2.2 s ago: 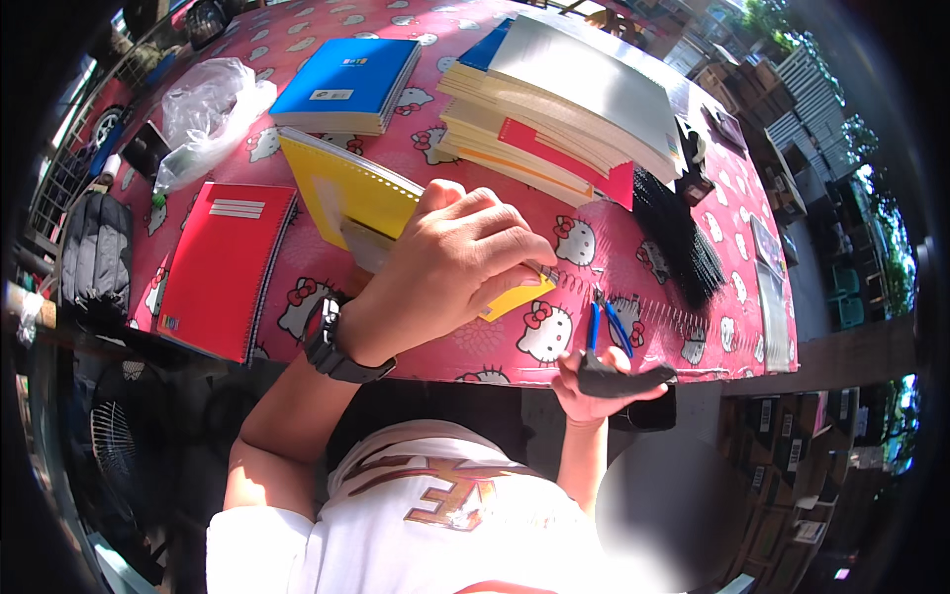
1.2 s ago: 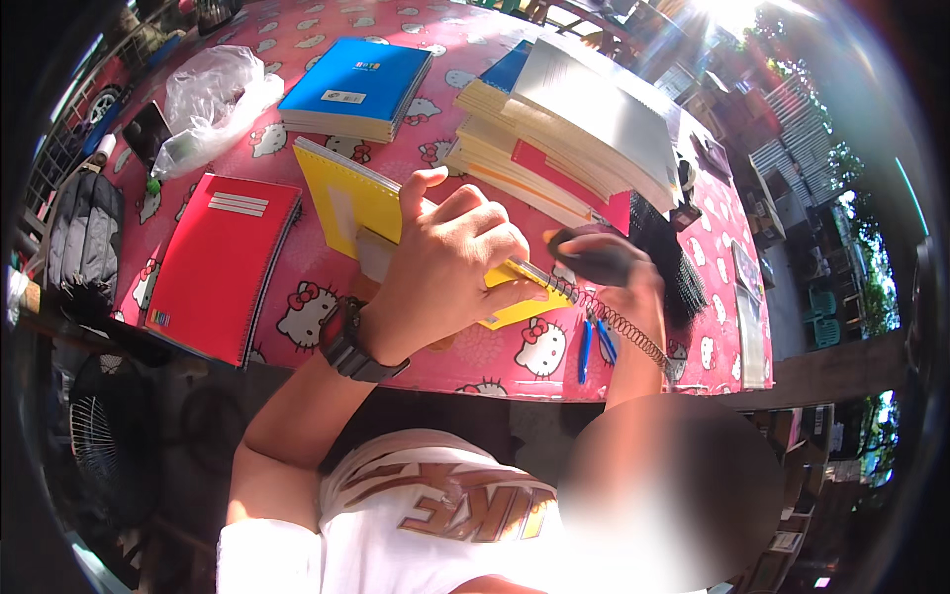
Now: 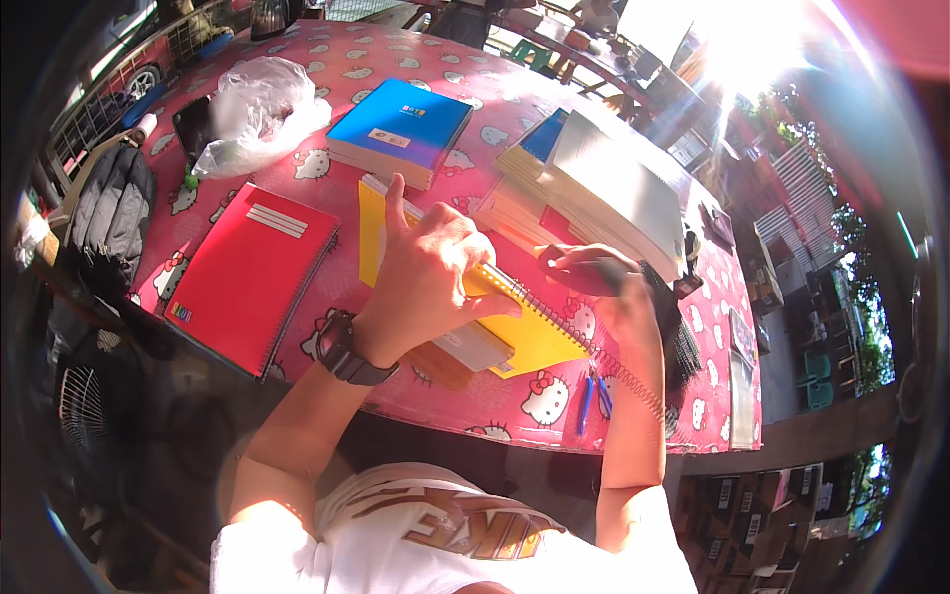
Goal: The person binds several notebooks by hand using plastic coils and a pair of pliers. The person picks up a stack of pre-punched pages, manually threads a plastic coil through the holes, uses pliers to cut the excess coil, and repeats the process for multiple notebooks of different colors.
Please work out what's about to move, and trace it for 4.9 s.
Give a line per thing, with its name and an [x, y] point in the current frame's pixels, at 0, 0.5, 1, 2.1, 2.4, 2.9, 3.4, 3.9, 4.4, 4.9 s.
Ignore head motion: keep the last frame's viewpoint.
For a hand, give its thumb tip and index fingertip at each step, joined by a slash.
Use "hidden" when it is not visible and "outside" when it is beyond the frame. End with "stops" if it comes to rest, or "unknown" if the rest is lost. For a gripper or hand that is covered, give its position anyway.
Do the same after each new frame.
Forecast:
yellow notebook: [497, 304] [488, 300] [478, 300] [457, 291] [463, 287] [464, 289] [468, 295] [492, 270] [498, 277] [500, 274]
black plastic spiral coil: [579, 336] [562, 327] [542, 312] [510, 288] [504, 271] [500, 273] [503, 275] [506, 238] [519, 241] [512, 243]
black rubber pad: [591, 275] [582, 259] [563, 258] [467, 223] [467, 211] [458, 192] [476, 211] hidden hidden hidden
blue-handled pliers: [594, 394] [594, 394] [594, 394] [594, 394] [594, 394] [594, 394] [585, 392] [576, 391] [567, 390] [429, 316]
wooden binding stand: [460, 353] [460, 353] [460, 353] [460, 353] [460, 353] [460, 353] [460, 353] [465, 313] [458, 308] [458, 308]
left hand: [519, 300]/[484, 262] [515, 308]/[494, 227] [515, 306]/[481, 169] [414, 228]/[397, 180] [399, 218]/[393, 174] [388, 208]/[387, 173] [398, 233]/[400, 195] [446, 314]/[411, 285] [419, 259]/[411, 239] [417, 277]/[416, 255]
right hand: [597, 278]/[542, 276] [606, 255]/[542, 258] [571, 246]/[518, 242] [479, 222]/[465, 218] [469, 211]/[468, 206] [476, 175]/[440, 189] [499, 212]/[479, 208] [552, 383]/[596, 353] [559, 390]/[563, 362] [430, 357]/[450, 298]

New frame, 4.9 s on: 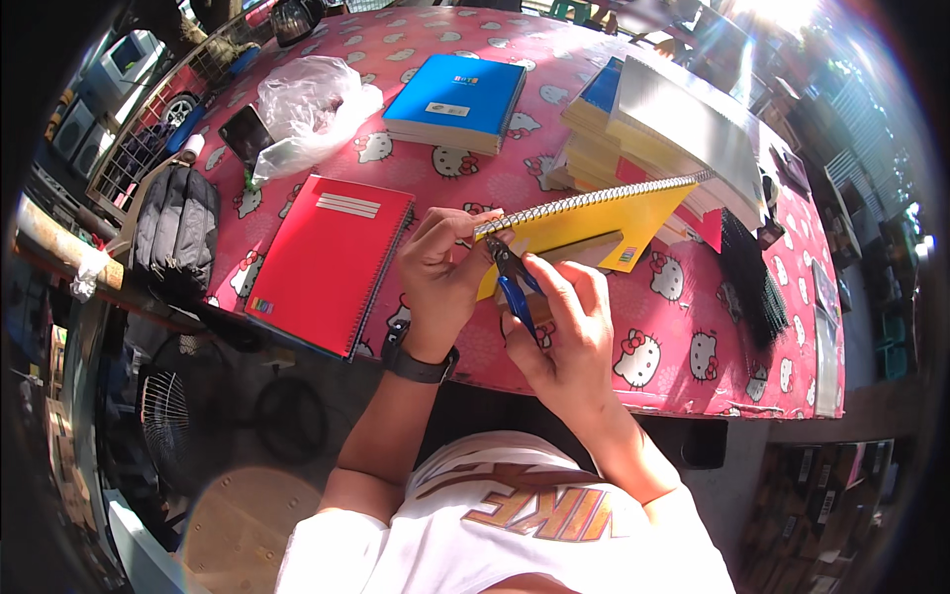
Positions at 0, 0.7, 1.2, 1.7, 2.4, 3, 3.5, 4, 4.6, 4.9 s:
yellow notebook: [582, 230] [567, 231] [246, 159] [319, 264] [325, 260] [324, 265] [319, 260] [323, 256] [331, 255] [331, 255]
black plastic spiral coil: [591, 198] [575, 190] [173, 106] [259, 254] [258, 273] [251, 281] [270, 238] [279, 228] [272, 235] [272, 235]
blue-handled pliers: [512, 279] [665, 314] [696, 339] [707, 354] stops
wooden binding stand: [572, 260] [572, 260] [572, 260] [572, 260] [572, 260] [572, 260] [572, 260] [572, 260] [571, 271] [606, 285]
left hand: [498, 241]/[494, 219] [498, 227]/[494, 223] [92, 239]/[103, 220] [247, 313]/[246, 313] [306, 203]/[278, 199] [304, 206]/[283, 195] [235, 293]/[240, 283] [241, 290]/[240, 283] [528, 279]/[511, 237] [536, 259]/[529, 206]
right hand: [518, 322]/[533, 259] [652, 318]/[674, 294] [671, 330]/[690, 311] [651, 334]/[666, 308] [505, 340]/[503, 320] [352, 266]/[378, 226] [380, 203]/[395, 186] [382, 208]/[399, 187] [650, 155]/[655, 129] [693, 130]/[693, 126]

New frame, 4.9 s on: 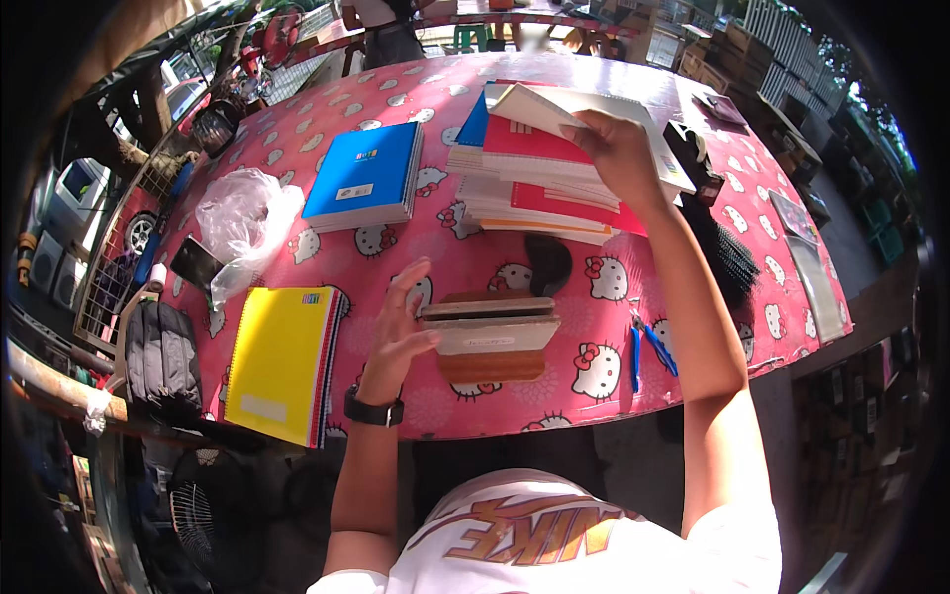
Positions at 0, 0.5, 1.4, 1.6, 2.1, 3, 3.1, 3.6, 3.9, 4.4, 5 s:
wooden binding stand: [491, 336] [442, 332] stops
white notebook: [586, 122] [462, 262] [486, 277] [489, 296] [472, 302] [472, 300] [465, 300] [469, 300] [467, 298] [468, 324] [457, 298]
black plastic spiral coil: hidden hidden hidden hidden hidden [700, 273] [676, 334] [641, 328] [639, 321] [620, 362] [619, 323]
left hand: [443, 321]/[430, 271] [379, 317]/[369, 280] [390, 307]/[381, 272] [331, 307]/[328, 274] [322, 260]/[339, 255] [597, 321]/[586, 257] [599, 314]/[586, 263] [590, 310]/[592, 256] [596, 320]/[596, 270] [543, 370]/[561, 370] [558, 325]/[567, 326]
right hand: [564, 129]/[566, 123] [579, 295]/[618, 252] [568, 326]/[567, 305] [597, 305]/[593, 249] [642, 253]/[623, 251] [697, 299]/[690, 259] [674, 348]/[665, 292] [638, 344]/[627, 307] [644, 322]/[628, 293] [604, 373]/[598, 357] [621, 325]/[608, 315]

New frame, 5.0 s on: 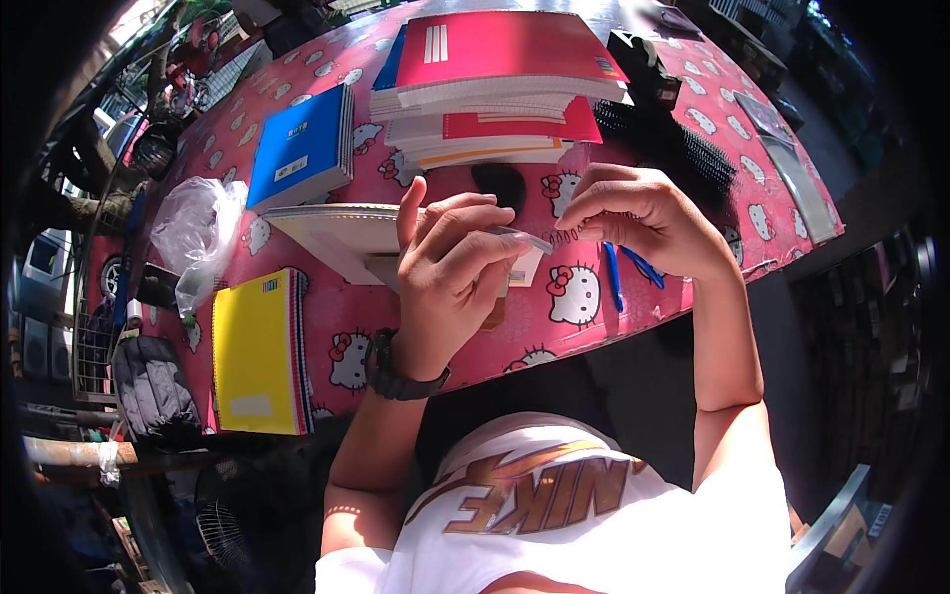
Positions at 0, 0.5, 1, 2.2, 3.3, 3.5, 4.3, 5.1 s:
black rubber pad: [500, 186] [500, 186] [500, 186] [500, 186] [500, 186] [500, 186] [580, 216] hidden
black plastic spiral coil: [582, 235] [589, 204] [584, 206] [585, 229] [590, 238] [611, 225] [635, 276] [628, 250]
left hand: [513, 248]/[521, 247] [531, 214]/[525, 208] [533, 216]/[524, 208] [532, 236]/[513, 218] [563, 253]/[546, 229] [553, 246]/[542, 231] [561, 260]/[539, 230] [557, 249]/[543, 222]
right hand: [584, 237]/[567, 227] [569, 220]/[562, 198] [575, 216]/[586, 199] [546, 238]/[546, 208] [572, 207]/[556, 180] [572, 192]/[554, 170] [575, 271]/[578, 254] [550, 247]/[551, 212]

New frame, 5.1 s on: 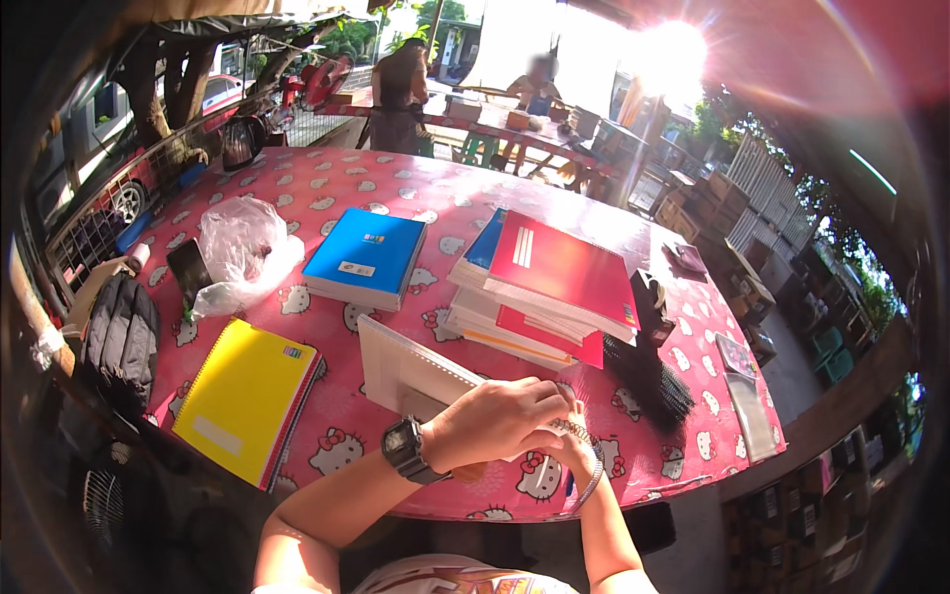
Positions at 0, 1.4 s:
left hand: [563, 435]/[561, 416] [543, 418]/[546, 404]
right hand: [528, 434]/[541, 407] [548, 474]/[544, 428]

